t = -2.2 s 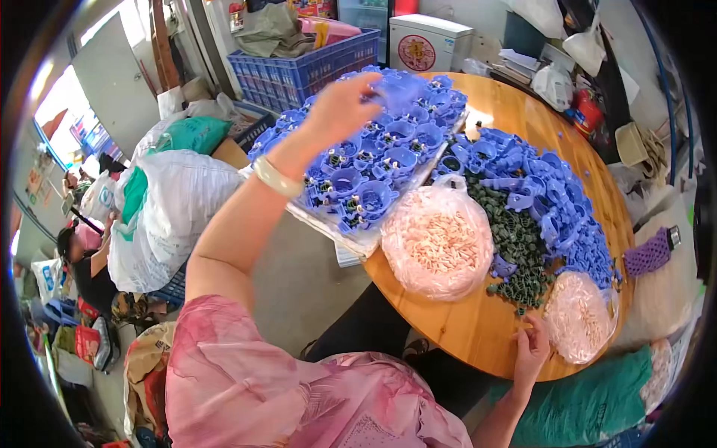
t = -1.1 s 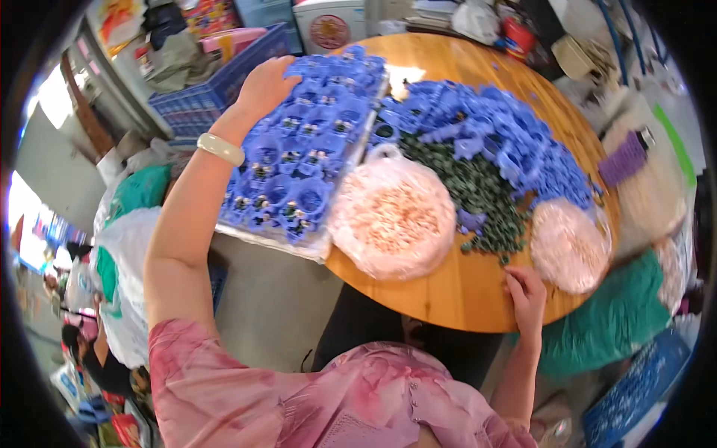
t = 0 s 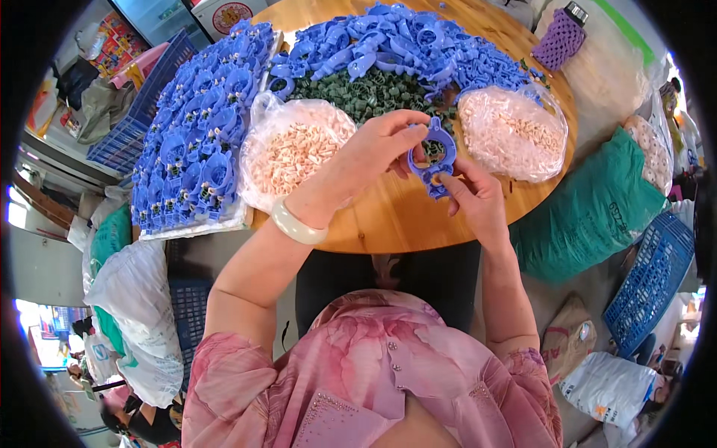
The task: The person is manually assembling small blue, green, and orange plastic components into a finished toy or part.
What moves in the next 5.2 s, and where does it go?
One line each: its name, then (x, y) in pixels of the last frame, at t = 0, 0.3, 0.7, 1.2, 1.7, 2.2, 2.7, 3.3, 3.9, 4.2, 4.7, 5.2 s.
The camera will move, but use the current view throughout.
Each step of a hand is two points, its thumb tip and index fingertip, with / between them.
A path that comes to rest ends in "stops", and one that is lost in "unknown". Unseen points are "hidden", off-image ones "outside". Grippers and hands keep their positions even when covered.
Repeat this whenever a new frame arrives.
blue bear-shaped toy shell: (432, 157) (430, 164) (423, 165) (384, 168) (387, 169) (390, 171) (389, 177) (387, 179) (401, 190) (394, 189) (394, 187) (385, 175)
small dark green plastic part: (437, 166) (437, 166) (437, 166) (437, 166) (436, 173) (409, 190) (392, 200) (399, 199) (403, 199) (398, 198) (398, 196) (393, 195)
small pale orange plastic part: hidden hidden hidden hidden hidden hidden hidden hidden hidden hidden (311, 137) (391, 178)
left hand: (427, 131)/(432, 131) (416, 157)/(433, 148) (414, 173)/(422, 150) (370, 173)/(384, 156) (372, 174)/(389, 159) (383, 184)/(389, 158) (388, 194)/(389, 161) (388, 187)/(399, 166) (392, 185)/(402, 171) (383, 184)/(395, 167) (385, 187)/(399, 169) (385, 192)/(386, 160)
right hand: (445, 180)/(443, 159) (440, 182)/(439, 167) (445, 183)/(446, 157) (452, 176)/(453, 158) (445, 179)/(445, 174) (421, 200)/(421, 194) (406, 209)/(404, 199) (401, 168)/(392, 159) (315, 151)/(311, 143) (305, 143)/(313, 137) (317, 134)/(315, 128) (402, 167)/(399, 149)

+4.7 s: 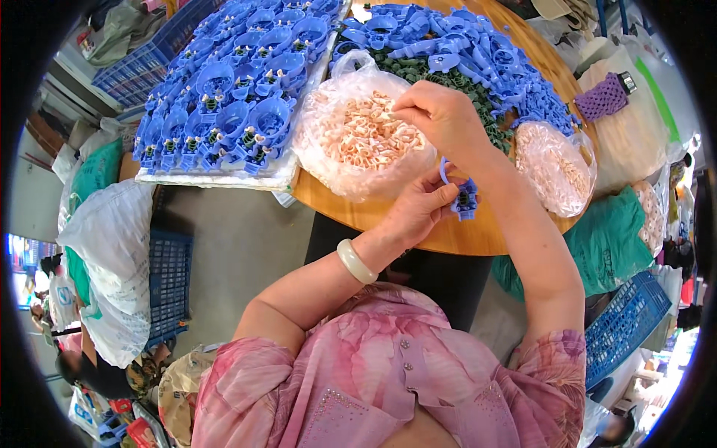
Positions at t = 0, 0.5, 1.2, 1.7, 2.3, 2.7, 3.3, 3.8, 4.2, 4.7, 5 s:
blue bear-shaped toy shell: (458, 188) (455, 174) (452, 181) (460, 191) (461, 198) (456, 189) (459, 189) (461, 189) (461, 192) (477, 191) (481, 189)
small dark green plastic part: (465, 198) (461, 196) (467, 199) (472, 202) (469, 202) (468, 202) hidden hidden hidden hidden (482, 213)
small pale orange plastic part: (393, 113) (474, 181) (459, 201) (468, 207) (469, 210) (477, 208) (462, 215) (464, 213) (468, 211) (473, 209) (476, 208)
left hand: (453, 186)/(464, 172) (454, 191)/(456, 160) (461, 215)/(454, 165) (470, 235)/(458, 163) stops
right hand: (401, 113)/(400, 106) (487, 174)/(488, 157) (463, 206)/(468, 188) (474, 213)/(480, 182) (473, 216)/(483, 180) (481, 217)/(485, 201) (474, 222)/(477, 214) (474, 221)/(477, 211) (476, 223)/(476, 213) (482, 222)/(488, 214) (571, 178)/(570, 173)

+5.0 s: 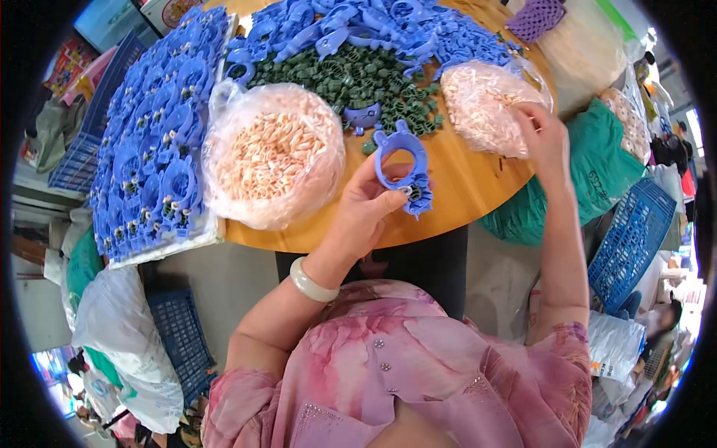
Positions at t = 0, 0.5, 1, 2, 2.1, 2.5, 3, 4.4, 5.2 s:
blue bear-shaped toy shell: (404, 169) (405, 169) (398, 172) (395, 170) (395, 170) (397, 175) (403, 183) (435, 180) (431, 172)
small pale orange plastic part: hidden hidden (459, 147) (435, 175) (421, 181) (415, 181) (418, 188) hidden hidden
left hand: (407, 194)/(401, 146) (392, 181)/(405, 151) (387, 183)/(397, 153) (390, 189)/(389, 149) (394, 191)/(387, 148) (407, 203)/(396, 157) (415, 217)/(395, 158) (425, 248)/(444, 220) (408, 177)/(413, 151)
right hand: (519, 113)/(517, 108) (526, 104)/(527, 105) (469, 147)/(456, 134) (438, 179)/(438, 169) (432, 186)/(432, 176) (427, 187)/(430, 182) (429, 198)/(427, 190) (459, 183)/(445, 166) (444, 160)/(447, 158)

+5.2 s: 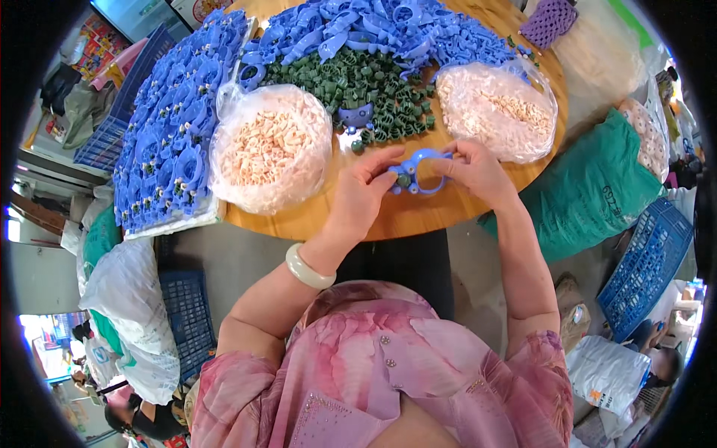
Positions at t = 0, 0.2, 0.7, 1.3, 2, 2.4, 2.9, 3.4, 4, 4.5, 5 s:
blue bear-shaped toy shell: (419, 172) (413, 172) (416, 175) (413, 177) (408, 186) (412, 188) (415, 194) (414, 202) (412, 200) (414, 186) (415, 186)
small dark green plastic part: (403, 180) (396, 180) (399, 183) (395, 184) (396, 185) (400, 186) (403, 190) (402, 196) (402, 195) (399, 185) (399, 186)
small blue toy arm: hidden hidden (446, 67) (437, 115) (409, 166) (410, 167) (419, 175) (416, 182) (407, 182) hidden hidden
left hand: (393, 176)/(401, 151) (389, 174)/(395, 152) (391, 176)/(398, 157) (385, 176)/(393, 156) (386, 172)/(395, 159) (391, 175)/(399, 163) (394, 179)/(401, 166) (394, 184)/(400, 170) (394, 181)/(400, 161) (389, 176)/(394, 155) (391, 175)/(395, 156)
right hand: (433, 162)/(439, 160) (442, 129)/(446, 134) (459, 69)/(450, 63) (453, 119)/(449, 114) (431, 180)/(416, 165) (432, 177)/(424, 164) (431, 185)/(425, 172) (435, 186)/(420, 176) (430, 190)/(419, 178) (439, 116)/(439, 109) (430, 89)/(428, 85)

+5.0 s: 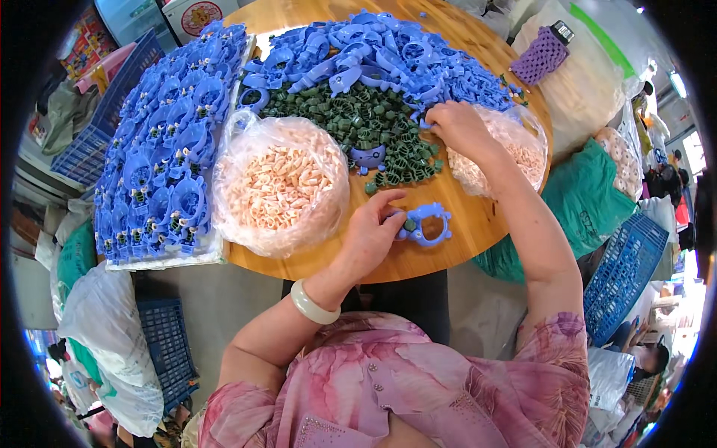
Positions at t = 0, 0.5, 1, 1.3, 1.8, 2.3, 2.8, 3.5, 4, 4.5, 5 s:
blue bear-shaped toy shell: (425, 225) (423, 216) (418, 219) (420, 218) (419, 219) (419, 220) (418, 220) (424, 212) (359, 147) (126, 90) hidden
small blue toy arm: (425, 123) (450, 201) (425, 234) (427, 234) (423, 236) (421, 235) (418, 238) hidden hidden hidden hidden
left hand: (403, 214)/(404, 196) (401, 208)/(402, 190) (399, 210)/(399, 193) (399, 209)/(399, 193) (400, 209)/(399, 194) (403, 210)/(402, 193) (402, 209)/(401, 191) (397, 215)/(407, 192) (321, 161)/(324, 123) (118, 98)/(111, 92) (130, 108)/(128, 106)
right hand: (435, 128)/(433, 124) (451, 207)/(442, 190) (439, 240)/(433, 226) (443, 240)/(437, 225) (435, 239)/(435, 225) (437, 236)/(431, 223) (439, 241)/(428, 228) (445, 219)/(453, 199) (448, 208)/(447, 183) (444, 221)/(440, 214) (446, 222)/(443, 217)

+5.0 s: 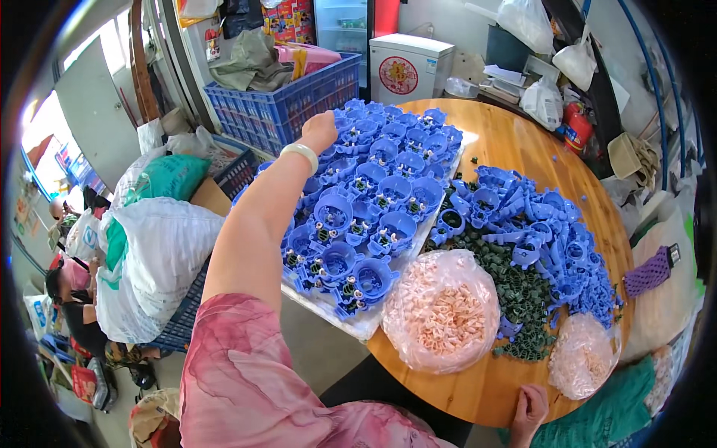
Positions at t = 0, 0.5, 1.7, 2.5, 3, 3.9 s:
blue bear-shaped toy shell: hidden hidden (539, 348) (519, 318) (504, 319) (517, 356)
small dark green plastic part: (498, 348) (498, 348) (498, 348) (498, 348) (503, 354) (527, 380)
left hand: (329, 125)/(327, 120) (433, 135)/(432, 121) (562, 330)/(552, 335) (508, 328)/(520, 306) (492, 325)/(503, 304) (507, 366)/(517, 342)
right hand: (523, 394)/(524, 390) (523, 391)/(523, 386) (538, 368)/(546, 351) (519, 362)/(518, 352) (501, 360)/(505, 349) (522, 388)/(530, 381)

